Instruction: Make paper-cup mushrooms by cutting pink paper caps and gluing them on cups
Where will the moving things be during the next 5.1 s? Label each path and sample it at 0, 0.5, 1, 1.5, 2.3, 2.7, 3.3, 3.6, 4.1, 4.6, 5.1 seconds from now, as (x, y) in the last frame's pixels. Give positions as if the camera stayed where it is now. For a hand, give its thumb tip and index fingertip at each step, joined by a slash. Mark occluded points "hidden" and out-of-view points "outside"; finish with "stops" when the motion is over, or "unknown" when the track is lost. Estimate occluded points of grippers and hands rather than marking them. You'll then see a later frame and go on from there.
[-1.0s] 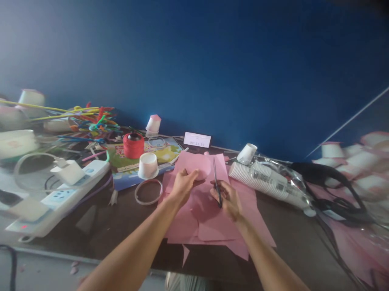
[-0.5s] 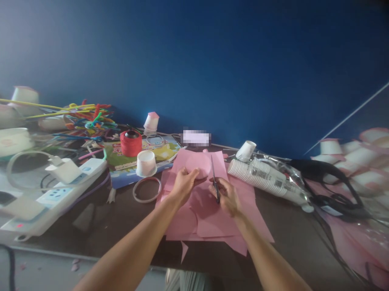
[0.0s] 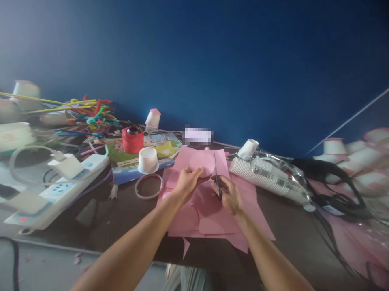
left hand: (206, 167)/(205, 171) (205, 166)/(203, 171) (206, 167)/(205, 170) (205, 167)/(203, 170) (203, 168)/(199, 172) (202, 167)/(198, 170) (205, 168)/(203, 169) (203, 169)/(200, 171) (202, 169)/(197, 176) (200, 168)/(197, 171) (198, 164)/(198, 166)
right hand: (211, 184)/(211, 178) (211, 184)/(211, 179) (210, 185)/(211, 181) (211, 184)/(211, 182) (211, 184)/(211, 183) (212, 184)/(213, 183) (211, 184)/(211, 183) (211, 184)/(211, 183) (210, 185)/(211, 184) (210, 186)/(210, 185) (217, 182)/(220, 177)

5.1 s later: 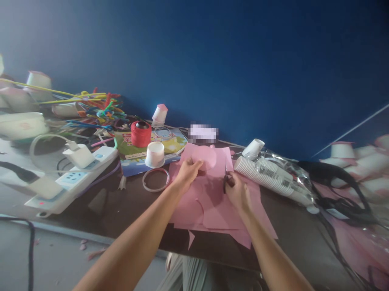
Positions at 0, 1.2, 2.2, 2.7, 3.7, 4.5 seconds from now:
black-handled scissors: (227, 175) (216, 178) (216, 179) (218, 183) stops
round pink paper cap: (206, 158) (192, 152) (195, 154) stops
left hand: (204, 160)/(204, 163) (190, 154)/(191, 153) (192, 157)/(189, 160) (194, 156)/(191, 160) (193, 155)/(192, 158) (196, 156)/(196, 159)
right hand: (222, 179)/(225, 174) (225, 176)/(224, 173) (216, 183)/(222, 182) (222, 186)/(222, 186) (218, 180)/(214, 177) (214, 184)/(211, 182)

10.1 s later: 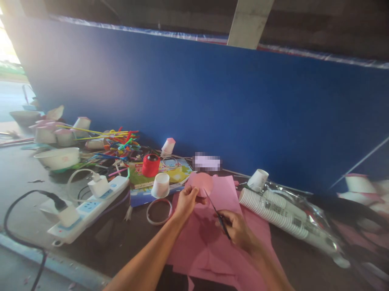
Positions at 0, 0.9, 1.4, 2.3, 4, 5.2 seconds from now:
black-handled scissors: (219, 215) (231, 209) (222, 214) (222, 214) (228, 205) (225, 218)
right hand: (215, 223)/(214, 222) (229, 209)/(228, 203) (224, 221)/(216, 216) (221, 218)/(216, 215) (231, 211)/(230, 201) unknown

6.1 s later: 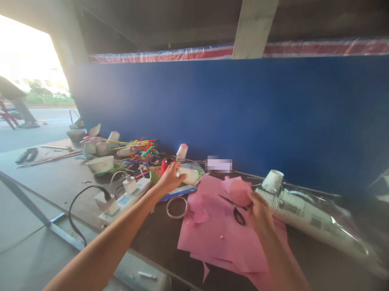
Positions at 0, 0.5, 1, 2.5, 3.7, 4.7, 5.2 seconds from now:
round pink paper cap: (241, 192) (241, 201) (242, 196) (229, 194) (221, 193) (222, 194) (200, 178)
white paper cup: (188, 176) (230, 199) (226, 197) hidden (213, 198) stops
pink paper sheet: (230, 229) (230, 229) (230, 229) (230, 229) (230, 229) (230, 229) (234, 222)
left hand: (186, 176)/(184, 167) (226, 207)/(225, 192) (222, 210)/(222, 188) unknown
right hand: (248, 190)/(244, 191) (243, 190)/(232, 189) (247, 189)/(235, 186) (235, 191)/(236, 186) (231, 198)/(230, 200) (227, 198)/(230, 188) (240, 194)/(246, 186)

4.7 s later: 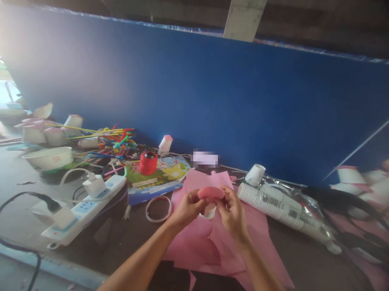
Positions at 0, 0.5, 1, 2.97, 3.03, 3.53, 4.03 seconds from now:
round pink paper cap: (211, 193) (186, 176) (187, 178) (180, 175) (179, 174) (189, 179) (199, 184)
pink and white glue stick: hidden hidden hidden (231, 172) (235, 175) (241, 184) (242, 184)
left hand: (211, 199)/(211, 203) (192, 182)/(188, 189) (189, 184)/(186, 189) (185, 180)/(183, 186) (186, 179)/(183, 185) (212, 229)/(209, 231) (205, 193)/(202, 195)
right hand: (217, 197)/(220, 186) (230, 193)/(235, 183) (232, 195)/(232, 188) (231, 172)/(227, 175) (234, 175)/(230, 176) (240, 187)/(245, 198) (240, 187)/(241, 189)

